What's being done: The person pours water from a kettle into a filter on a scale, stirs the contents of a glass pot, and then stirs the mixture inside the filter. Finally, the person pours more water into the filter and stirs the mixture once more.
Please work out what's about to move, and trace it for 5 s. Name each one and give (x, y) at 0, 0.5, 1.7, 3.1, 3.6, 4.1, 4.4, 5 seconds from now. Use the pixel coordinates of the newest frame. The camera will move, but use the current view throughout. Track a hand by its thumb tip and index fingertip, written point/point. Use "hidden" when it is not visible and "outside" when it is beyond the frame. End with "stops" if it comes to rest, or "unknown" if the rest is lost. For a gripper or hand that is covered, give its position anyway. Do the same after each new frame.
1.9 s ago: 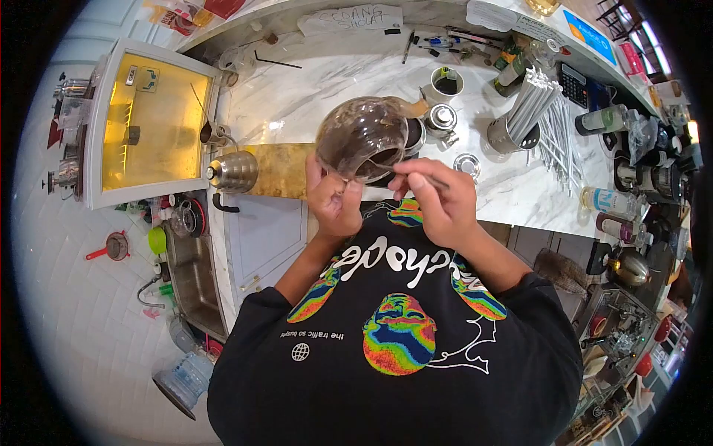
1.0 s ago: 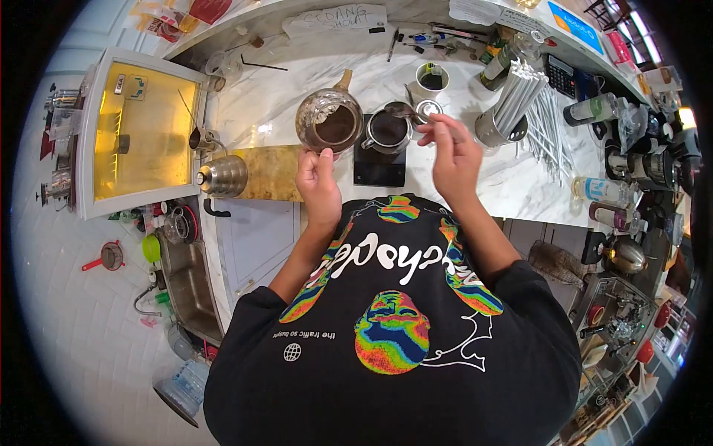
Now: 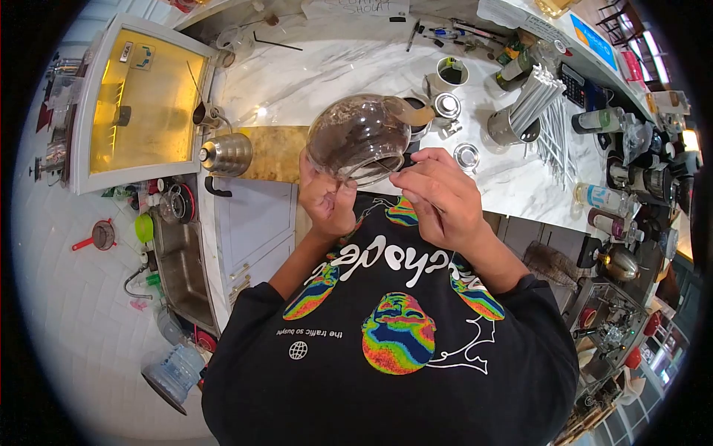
glass pot of coffee grounds: (359, 137) (340, 128) (355, 95) (342, 119) (360, 118) (353, 103) (345, 96) (350, 104)
short metal spoon: (385, 172) (362, 164) (454, 128) (348, 151) (375, 155) (399, 136) (450, 129) (389, 135)
left hand: (351, 178)/(347, 185) (332, 168)/(326, 175) (340, 119)/(331, 135) (323, 150)/(320, 155) (337, 150)/(326, 159) (336, 133)/(326, 147) (330, 124)/(321, 140) (328, 135)/(327, 144)
right hand: (404, 190)/(395, 174) (384, 180)/(375, 166) (475, 136)/(463, 126) (363, 171)/(360, 157) (383, 162)/(374, 151) (430, 142)/(414, 132) (474, 142)/(460, 130) (411, 160)/(404, 145)

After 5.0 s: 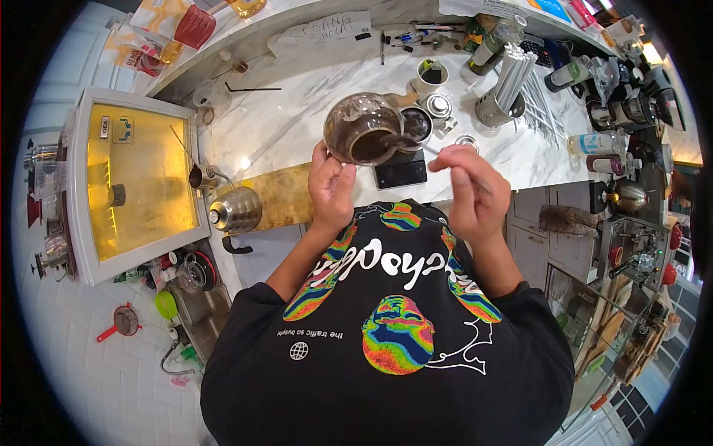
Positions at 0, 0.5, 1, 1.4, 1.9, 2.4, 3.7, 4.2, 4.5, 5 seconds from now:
glass pot of coffee grounds: (363, 128) (369, 146) (370, 146) (366, 146) (363, 147) (371, 147) (347, 125) (356, 123) (336, 108) (337, 90)
short metal spoon: (423, 147) (393, 176) (394, 175) (399, 176) (392, 179) (400, 180) (432, 125) (380, 134) (338, 106) (347, 77)
left hand: (352, 163)/(351, 172) (352, 184)/(357, 174) (357, 182)/(349, 189) (356, 185)/(352, 185) (352, 187)/(351, 185) (358, 181)/(351, 189) (334, 149)/(337, 166) (342, 149)/(340, 169) (320, 125)/(323, 139) (324, 95)/(323, 105)
right hand: (449, 165)/(441, 153) (418, 186)/(409, 180) (418, 186)/(408, 180) (423, 185)/(411, 178) (412, 195)/(407, 185) (408, 190)/(400, 181) (454, 140)/(448, 130) (389, 151)/(393, 127) (407, 148)/(410, 121) (460, 113)/(465, 82)

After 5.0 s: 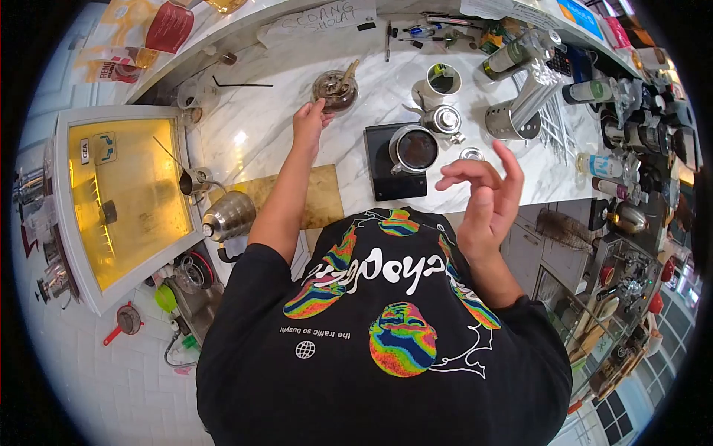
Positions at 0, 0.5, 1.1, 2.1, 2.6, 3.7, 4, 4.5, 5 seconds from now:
small steel gooseneck kettle: (443, 120) (443, 120) (443, 120) (443, 120) (443, 120) (447, 121) (453, 124) (491, 149) (493, 163)
left hand: (320, 97)/(318, 109) (314, 100)/(309, 105) (318, 221)/(307, 215) (274, 251)/(272, 244) (358, 218)/(353, 209) (368, 190)/(360, 184) (369, 190)/(362, 183) (377, 191)/(370, 184) (385, 183)/(376, 175)
right hand: (475, 184)/(487, 137) (499, 165)/(496, 119) (471, 163)/(478, 114) (291, 253)/(291, 232) (467, 187)/(468, 169) (459, 123)/(455, 136) (465, 124)/(461, 139) (509, 145)/(518, 160) (496, 166)/(519, 167)

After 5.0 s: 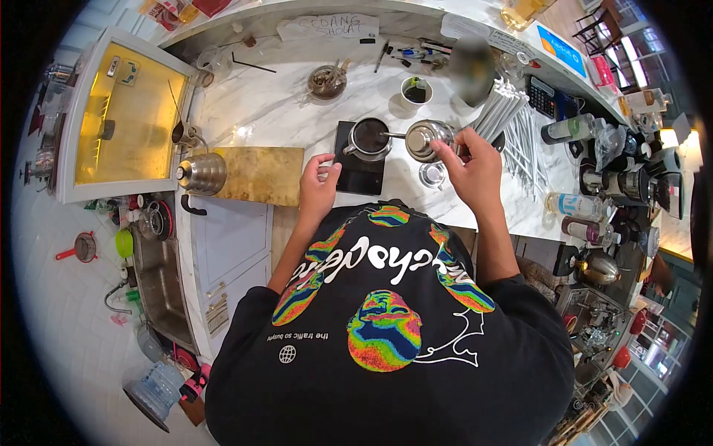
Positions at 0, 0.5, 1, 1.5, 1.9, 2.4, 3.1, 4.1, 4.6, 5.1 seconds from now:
left hand: (338, 163)/(333, 156) (350, 149)/(344, 139) (351, 148)/(348, 147) (353, 149)/(350, 149) (350, 145)/(350, 149) (351, 146)/(351, 149) (350, 145)/(348, 146) (344, 152)/(339, 147) (340, 162)/(335, 157) (342, 170)/(338, 166)
right hand: (432, 144)/(458, 151) (430, 139)/(457, 147) (425, 139)/(452, 149) (424, 142)/(451, 151) (419, 147)/(445, 152) (425, 147)/(450, 155) (418, 147)/(443, 153) (462, 136)/(468, 152) (437, 131)/(437, 150) (424, 135)/(426, 155)

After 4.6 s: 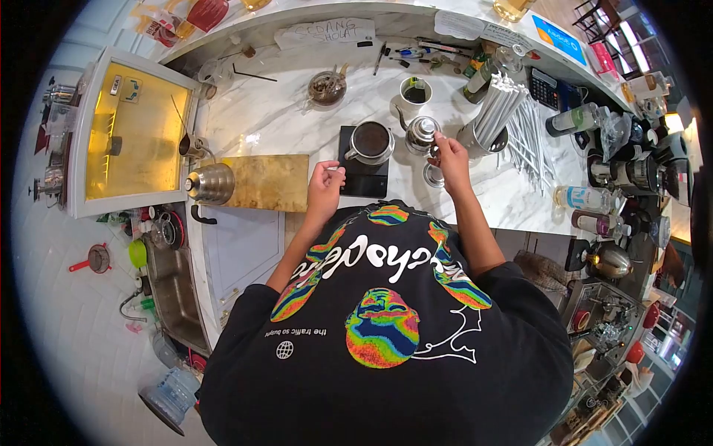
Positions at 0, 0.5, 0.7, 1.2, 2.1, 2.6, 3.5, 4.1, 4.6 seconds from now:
long twisted bar spoon: (179, 118) (179, 118) (179, 118) (179, 118) (179, 118) (179, 118) (173, 146) (204, 147) (303, 126)
left hand: (343, 167)/(338, 162) (345, 175)/(341, 171) (342, 181)/(340, 177) (332, 196)/(329, 191) (182, 214)/(183, 207) (169, 222)/(170, 217) (172, 218)/(174, 213) (174, 212)/(173, 207) (230, 193)/(232, 186)
right hand: (438, 130)/(439, 149) (425, 135)/(429, 155) (422, 138)/(425, 157) (429, 152)/(443, 145) (198, 121)/(206, 107) (172, 99)/(185, 86) (161, 146)/(167, 145) (206, 137)/(205, 141) (322, 144)/(311, 134)

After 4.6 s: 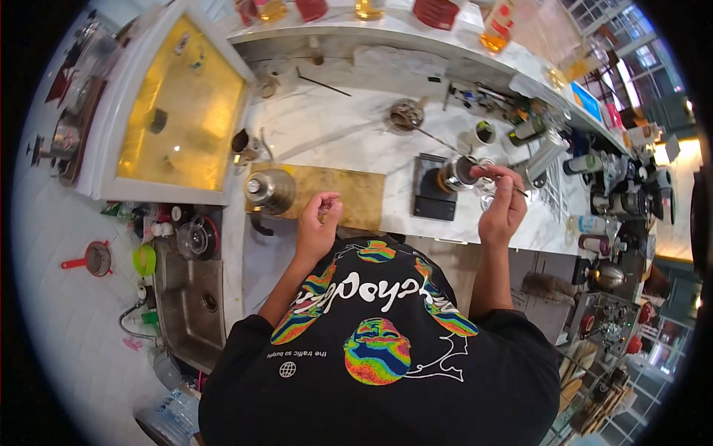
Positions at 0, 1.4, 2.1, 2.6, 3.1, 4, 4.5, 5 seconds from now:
long twisted bar spoon: (459, 153) (508, 191) (502, 196) (499, 199) (495, 202) (492, 206) (495, 202) (496, 200)
left hand: (338, 201)/(336, 194) (452, 177)/(446, 181) stops
right hand: (506, 174)/(489, 164) (531, 212)/(530, 206) (524, 209)/(519, 205) (519, 212)/(513, 206) (512, 217)/(507, 210) (505, 222)/(504, 215) (506, 218)/(504, 211) (510, 217)/(507, 210)

